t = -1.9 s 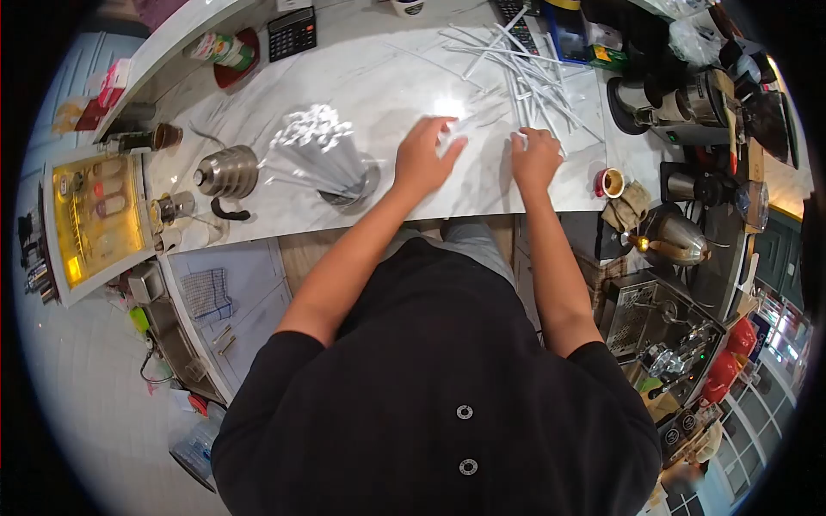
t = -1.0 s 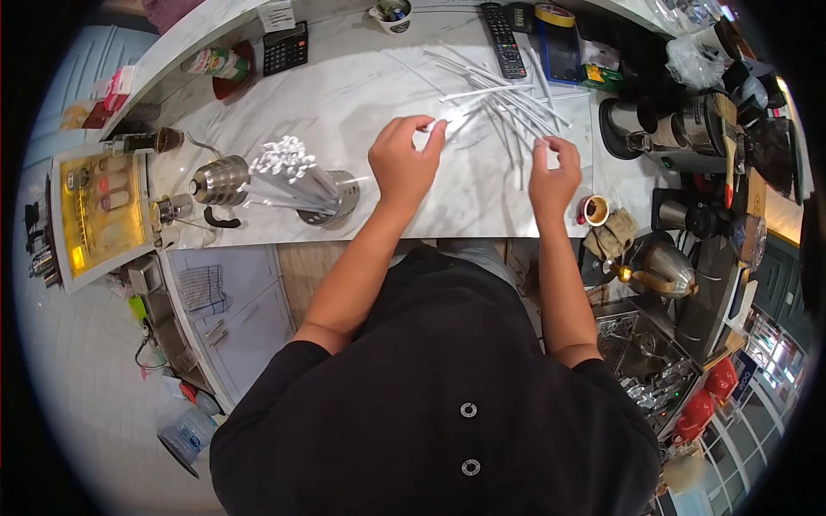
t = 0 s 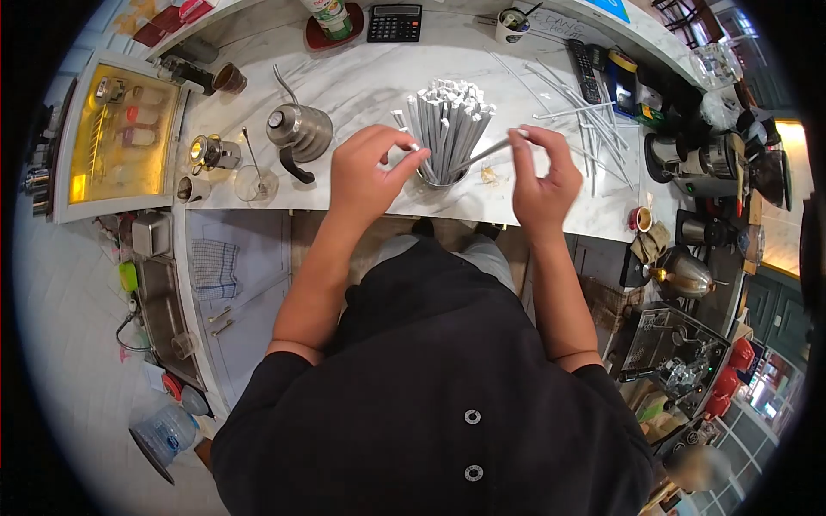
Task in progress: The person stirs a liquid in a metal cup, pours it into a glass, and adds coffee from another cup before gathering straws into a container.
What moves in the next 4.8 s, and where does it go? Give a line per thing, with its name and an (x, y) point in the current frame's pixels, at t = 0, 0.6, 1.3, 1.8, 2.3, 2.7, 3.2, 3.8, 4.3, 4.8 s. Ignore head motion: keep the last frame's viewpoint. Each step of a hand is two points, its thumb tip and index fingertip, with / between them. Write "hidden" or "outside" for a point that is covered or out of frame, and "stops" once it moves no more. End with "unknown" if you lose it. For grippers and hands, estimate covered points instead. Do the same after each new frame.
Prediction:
metal straw holder cup: (440, 172) (440, 172) (440, 172) (440, 172) (440, 172) (440, 172) (440, 172) (440, 172) (449, 189) (526, 217)
white wrapped straw: (574, 110) (574, 110) (574, 111) (567, 117) (483, 194) (402, 168) (414, 130) (414, 134) hidden hidden
white wrapped straw: hidden hidden (575, 149) (574, 143) (605, 144) (511, 154) (490, 153) (485, 137) (500, 148) hidden
left hand: (423, 153)/(411, 146) (426, 156)/(397, 133) (551, 131)/(546, 114) (553, 127)/(547, 124) (470, 195)/(476, 181) (392, 159)/(385, 131) (408, 117)/(407, 87) (431, 141)/(413, 108) (430, 171)/(429, 159) (514, 206)/(514, 191)
right hand: (513, 140)/(521, 131) (511, 143)/(527, 118) (590, 159)/(593, 150) (590, 152)/(591, 147) (601, 151)/(607, 148) (514, 156)/(524, 150) (489, 154)/(498, 150) (470, 153)/(479, 145) (476, 188)/(481, 177) (553, 227)/(555, 224)

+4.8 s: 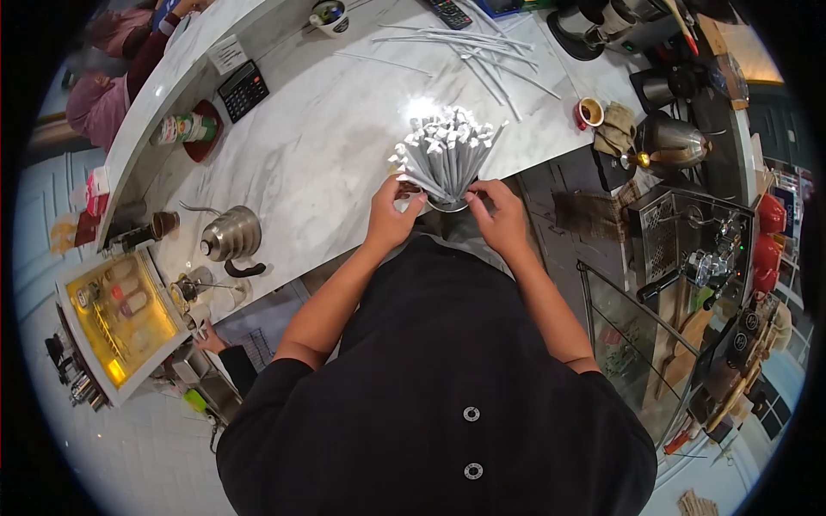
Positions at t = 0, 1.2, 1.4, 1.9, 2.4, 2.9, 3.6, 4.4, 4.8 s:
metal straw holder cup: (447, 196) (497, 149) stops
white wrapped straw: hidden (430, 43) (436, 44) (394, 72) (469, 129) (508, 107) hidden hidden hidden
white wrapped straw: hidden hidden (538, 122) (568, 99) (610, 149) (566, 123) hidden hidden hidden
white wrapped straw: (385, 62) (385, 62) (385, 62) (385, 62) (385, 62) (385, 62) (373, 59) (363, 73) (462, 127)
white wrapped straw: hidden hidden hidden hidden hidden hidden (525, 64) (573, 85) (594, 120)
left hand: (423, 197)/(416, 181) (472, 66)/(465, 61) (472, 66)/(465, 63) (355, 80)/(352, 79) (424, 124)/(413, 109) (515, 99)/(509, 92) (411, 75)/(418, 59) (374, 54)/(370, 53) (466, 123)/(463, 115)
right hand: (470, 197)/(471, 192) (523, 122)/(528, 120) (532, 121)/(536, 120) (588, 110)/(590, 107) (659, 168)/(663, 161) (588, 116)/(591, 110) (547, 86)/(545, 79) (583, 76)/(586, 78) (568, 126)/(573, 118)

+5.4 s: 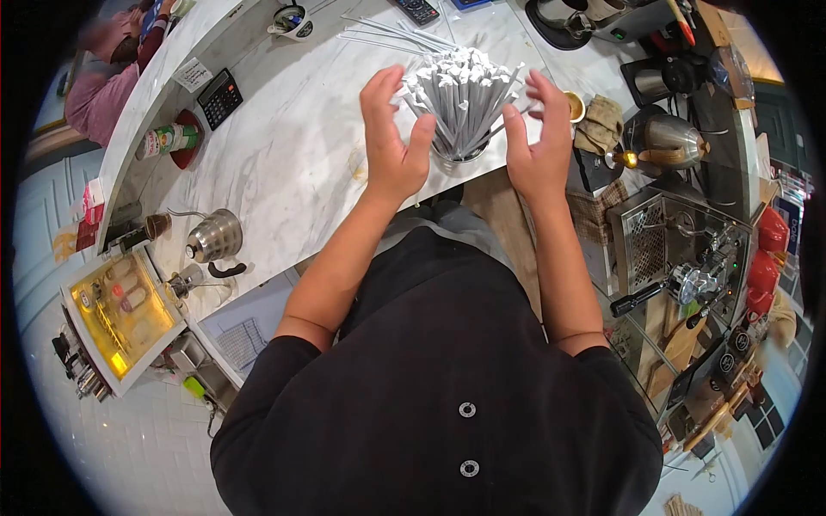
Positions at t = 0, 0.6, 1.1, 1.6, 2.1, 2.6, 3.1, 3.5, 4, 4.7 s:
bunch of wrapped straws: hidden hidden (437, 104) (430, 104) (419, 113) (428, 122) (442, 140) (428, 139) (360, 154) (307, 170)
bunch of wrapped straws: hidden hidden (479, 97) (478, 98) (491, 109) (498, 116) (503, 109) (506, 117) (537, 135) (524, 126)
left hand: (427, 115)/(398, 70) (450, 121)/(414, 63) (452, 124)/(430, 87) (447, 113)/(426, 87) (439, 118)/(427, 98) (444, 129)/(428, 95) (447, 167)/(453, 122) (450, 139)/(445, 128) (389, 126)/(362, 120) (309, 135)/(277, 143)
right hand: (504, 112)/(530, 79) (488, 97)/(499, 61) (467, 109)/(493, 59) (458, 110)/(466, 65) (472, 109)/(476, 81) (479, 112)/(487, 91) (483, 107)/(492, 86) (491, 106)/(501, 86) (582, 118)/(609, 101) (576, 100)/(599, 93)

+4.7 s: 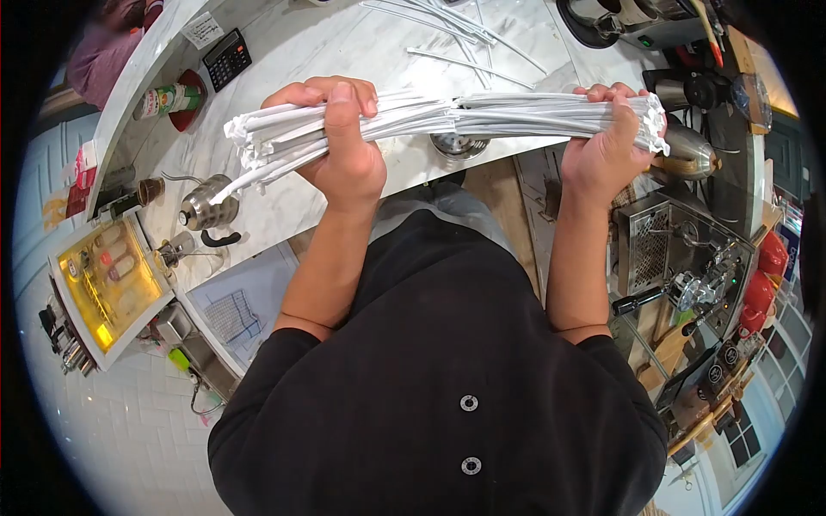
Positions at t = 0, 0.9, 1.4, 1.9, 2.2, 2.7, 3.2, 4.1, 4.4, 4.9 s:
bunch of wrapped straws: (336, 130) (400, 115) (477, 146) (484, 89) (492, 83) hidden hidden hidden hidden hidden
bunch of wrapped straws: (561, 116) (526, 105) (548, 103) (537, 103) (532, 97) hidden hidden hidden hidden hidden
white wrapped straw: (467, 66) (467, 66) (467, 66) (467, 66) (467, 66) (467, 66) (459, 52) (345, 61) (337, 51) (447, 95)
white wrapped straw: hidden hidden hidden hidden hidden hidden (468, 19) (457, 18) (496, 35) (693, 114)
left hand: (342, 91)/(304, 96) (436, 85)/(409, 79) (501, 133)/(503, 134) (508, 124)/(473, 57) (482, 94)/(470, 43) (407, 58)/(410, 37) (426, 70)/(435, 59) (373, 113)/(366, 113) (386, 105)/(379, 104) (466, 125)/(464, 116)
right hand: (618, 100)/(639, 97) (521, 89)/(539, 69) (532, 90)/(550, 70) (536, 104)/(549, 68) (560, 112)/(540, 62) (625, 96)/(586, 55) (496, 48)/(501, 38) (488, 52)/(497, 46) (531, 58)/(531, 52) (725, 254)/(750, 247)

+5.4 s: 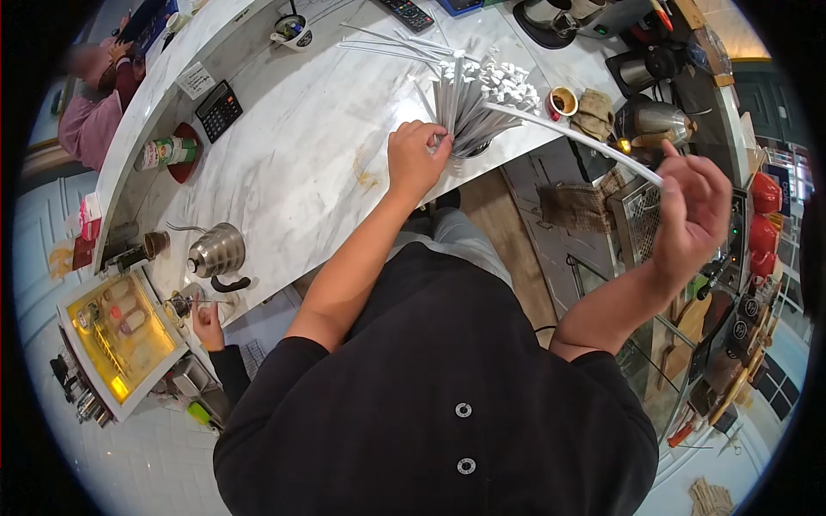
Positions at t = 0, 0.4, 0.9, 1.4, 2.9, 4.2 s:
white wrapped straw: (578, 137) (543, 141) (510, 133) hidden hidden hidden
white wrapped straw: hidden hidden hidden hidden (393, 52) (434, 84)
left hand: (448, 141)/(443, 137) (439, 118)/(417, 92) (456, 94)/(461, 73) (436, 135)/(422, 104) (451, 111)/(454, 94) (454, 91)/(459, 86)
right hand: (663, 177)/(683, 147) (578, 144)/(581, 112) (541, 127)/(546, 99) (524, 140)/(537, 123) (480, 104)/(485, 97) (516, 75)/(517, 71)

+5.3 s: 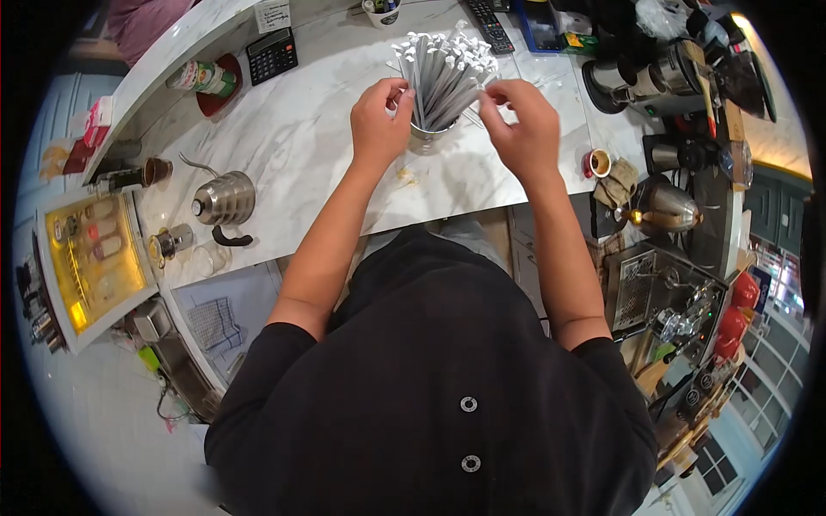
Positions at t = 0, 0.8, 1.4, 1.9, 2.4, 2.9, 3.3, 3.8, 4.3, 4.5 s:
white wrapped straw: hidden hidden (462, 108) (512, 132) (380, 102) (402, 85) hidden hidden hidden hidden
white wrapped straw: hidden (480, 114) (529, 77) (583, 105) (507, 110) (454, 87) hidden hidden hidden hidden
white wrapped straw: hidden (520, 92) (520, 92) (520, 92) (520, 92) (520, 92) (520, 92) (502, 101) (549, 83) (566, 89)
left hand: (411, 95)/(405, 89) (461, 176)/(462, 159) (478, 125)/(482, 118) (528, 160)/(530, 153) (347, 102)/(342, 92) (404, 69)/(396, 64) (369, 142)/(360, 142) (518, 143)/(518, 129) (492, 110)/(493, 105) (510, 121)/(511, 119)
right hand: (483, 99)/(489, 94) (498, 133)/(501, 124) (579, 100)/(575, 97) (634, 112)/(631, 100) (566, 115)/(559, 96) (467, 79)/(463, 68) (556, 114)/(551, 100) (521, 101)/(517, 98) (570, 89)/(572, 80) (586, 97)/(589, 87)

